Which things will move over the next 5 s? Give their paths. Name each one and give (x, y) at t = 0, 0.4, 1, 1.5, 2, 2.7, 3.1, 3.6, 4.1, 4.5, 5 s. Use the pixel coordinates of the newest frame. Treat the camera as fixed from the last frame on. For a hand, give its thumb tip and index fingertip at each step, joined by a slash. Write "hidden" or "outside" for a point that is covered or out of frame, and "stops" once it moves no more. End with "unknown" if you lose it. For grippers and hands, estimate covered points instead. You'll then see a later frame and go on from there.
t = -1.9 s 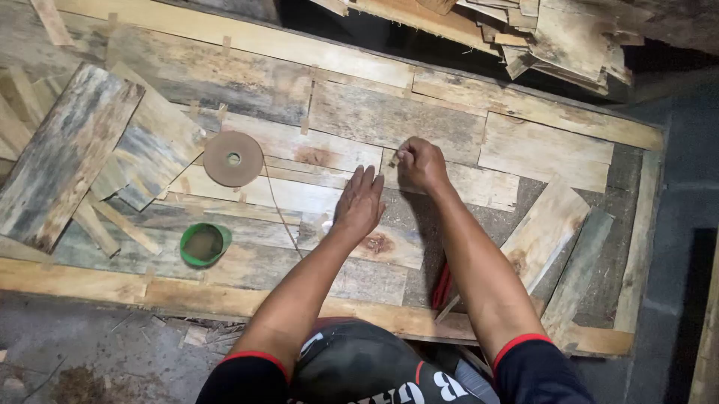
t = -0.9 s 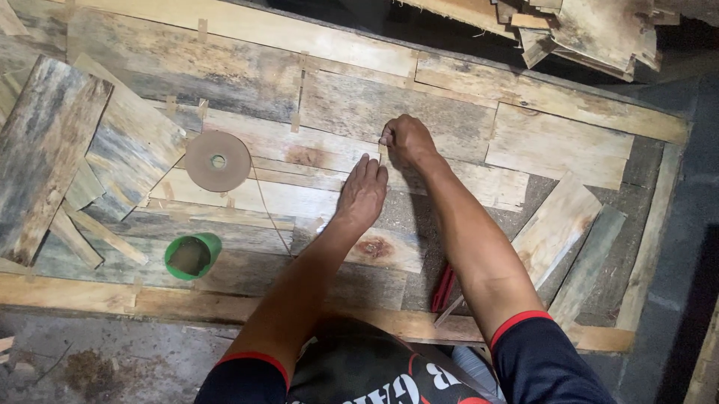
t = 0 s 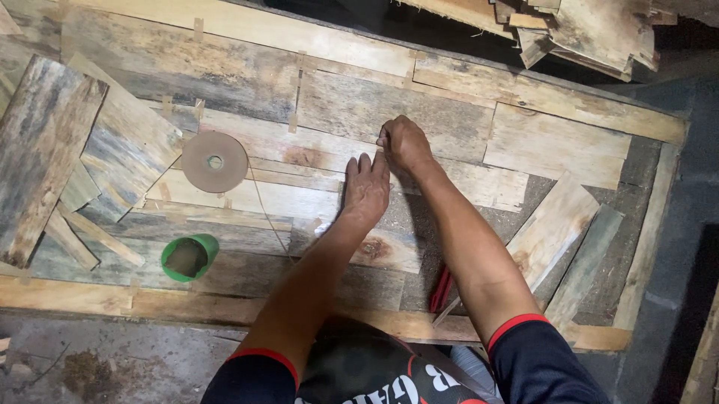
left hand: (388, 186)/(382, 162) (385, 185)/(380, 161) (380, 188)/(380, 162) (381, 186)/(381, 161) (385, 188)/(379, 158) (393, 194)/(379, 156) (393, 196)/(378, 157) (399, 193)/(379, 159) (364, 243)/(356, 218) (250, 303)/(249, 300) (222, 309)/(220, 304)
right hand: (383, 139)/(385, 137) (381, 139)/(385, 138) (381, 139)/(399, 140) (380, 135)/(401, 139) (377, 148)/(400, 135) (377, 136)/(400, 136) (376, 153)/(398, 130) (413, 147)/(410, 142) (409, 252)/(411, 244) (326, 265)/(326, 252) (266, 251)/(265, 243)

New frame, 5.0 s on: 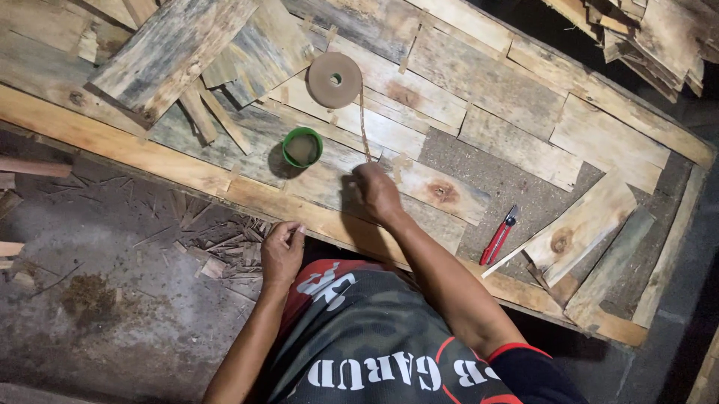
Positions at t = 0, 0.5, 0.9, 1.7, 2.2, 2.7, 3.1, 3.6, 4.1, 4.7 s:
green plastic cup with sponge: (301, 148) (301, 148) (292, 159) (532, 81) (529, 55) (524, 57) (526, 53) (526, 52) (529, 50) (538, 45)
right hand: (356, 182)/(357, 174) (305, 187)/(315, 139) (290, 178)/(299, 137) (514, 94)/(555, 66) (516, 65)/(553, 40) (509, 72)/(549, 40) (507, 70)/(560, 32) (506, 68)/(560, 31) (507, 68)/(560, 34) (519, 56)/(567, 27)

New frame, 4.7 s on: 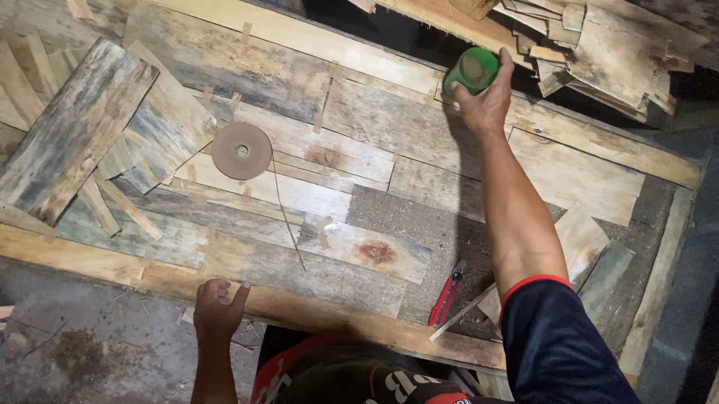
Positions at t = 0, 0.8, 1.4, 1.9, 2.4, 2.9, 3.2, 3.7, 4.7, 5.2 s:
green plastic cup with sponge: (472, 72) (232, 250) (162, 264) (151, 267) stops
left hand: (248, 286)/(227, 286) (238, 276)/(230, 278) (229, 278)/(238, 274) (218, 279)/(234, 274) (216, 275)/(232, 277) (221, 275)/(232, 271) (224, 274)/(236, 270) (220, 276)/(232, 273) (249, 269)/(249, 255) (229, 251)/(233, 249)
right hand: (453, 86)/(503, 48) (254, 260)/(253, 208) (213, 257)/(208, 218) (322, 235)/(328, 232) (318, 232)/(326, 231) (325, 228)/(330, 228) (320, 231)/(328, 227) (328, 225)/(335, 228) (283, 248)/(287, 228) (243, 259)/(244, 250)

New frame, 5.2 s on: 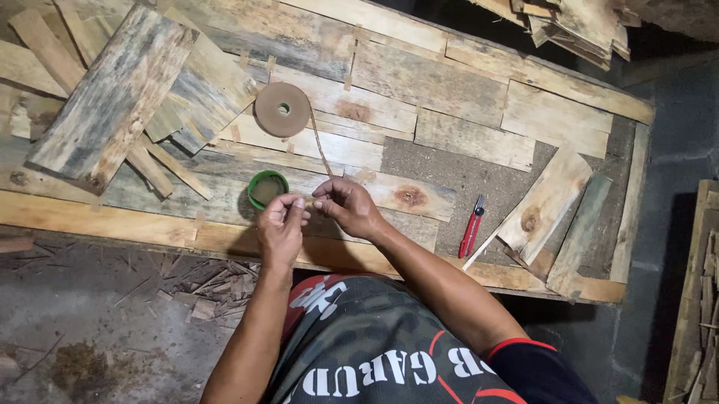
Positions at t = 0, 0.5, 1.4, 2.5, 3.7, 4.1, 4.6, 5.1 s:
small piece of brown paper tape: (309, 202) (296, 193) (282, 209) (289, 189) (278, 190) (274, 186) (347, 173) (447, 153)
left hand: (301, 200)/(303, 199) (283, 193)/(290, 194) (280, 210)/(271, 196) (284, 186)/(267, 182) (275, 190)/(255, 171) (269, 191)/(254, 175) (340, 173)/(337, 169) (446, 158)/(439, 151)
right hand: (317, 204)/(316, 197) (310, 193)/(307, 193) (293, 205)/(291, 195) (291, 193)/(302, 182) (302, 209)/(283, 187) (304, 201)/(293, 179) (355, 167)/(354, 170) (455, 149)/(452, 150)

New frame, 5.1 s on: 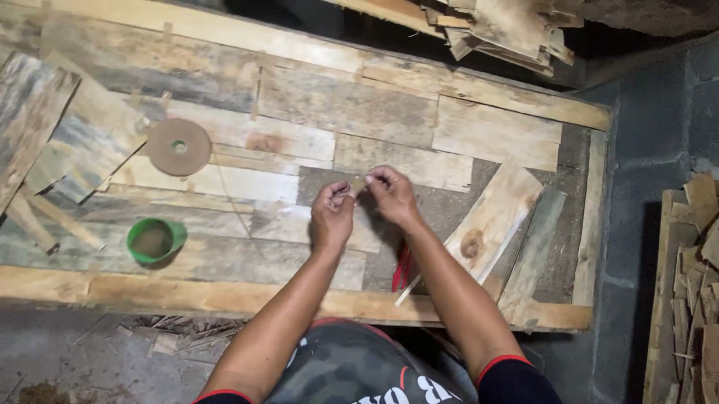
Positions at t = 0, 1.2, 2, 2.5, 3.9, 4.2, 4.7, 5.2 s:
small piece of brown paper tape: (357, 185) (454, 97) (454, 94) (450, 95) (456, 88) (456, 88) (456, 88) hidden
left hand: (352, 193)/(347, 185) (429, 148)/(433, 131) (431, 146)/(434, 125) (429, 149)/(433, 127) (428, 139)/(433, 130) (424, 153)/(430, 135) (320, 284)/(311, 268) (277, 290)/(271, 284)
right hand: (368, 179)/(367, 179) (438, 107)/(441, 107) (434, 109)/(439, 108) (429, 108)/(445, 107) (433, 117)/(450, 103) (441, 107)/(450, 97) (459, 95)/(463, 93) (386, 200)/(385, 195)

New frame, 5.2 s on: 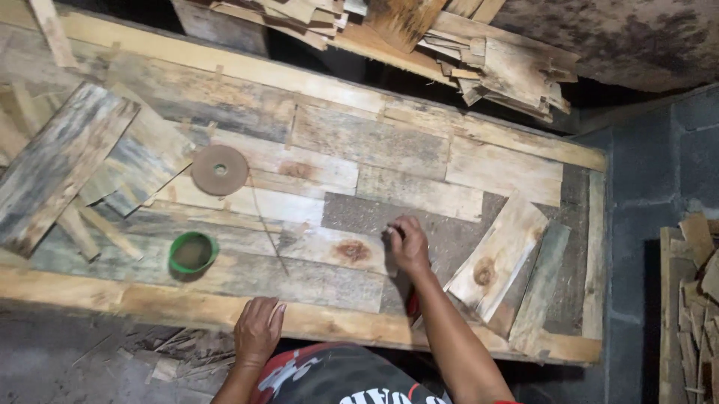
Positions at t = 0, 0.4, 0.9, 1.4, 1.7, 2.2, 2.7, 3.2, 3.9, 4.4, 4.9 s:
left hand: (281, 307)/(276, 301) (248, 293)/(247, 294) (258, 300)/(246, 300) (261, 305)/(249, 301) (262, 307)/(251, 301) (252, 286)/(247, 287) (218, 242)/(222, 235) (217, 234)/(222, 237) (228, 231)/(212, 226) (229, 230)/(220, 228) (229, 233)/(217, 221)
right hand: (394, 229)/(393, 224) (362, 260)/(359, 259) (349, 250)/(350, 242) (330, 204)/(341, 202) (328, 206)/(339, 206) (331, 202)/(335, 203) (246, 227)/(248, 227) (233, 232)/(233, 219) (236, 232)/(242, 222) (241, 237)/(247, 228) (243, 233)/(249, 224)

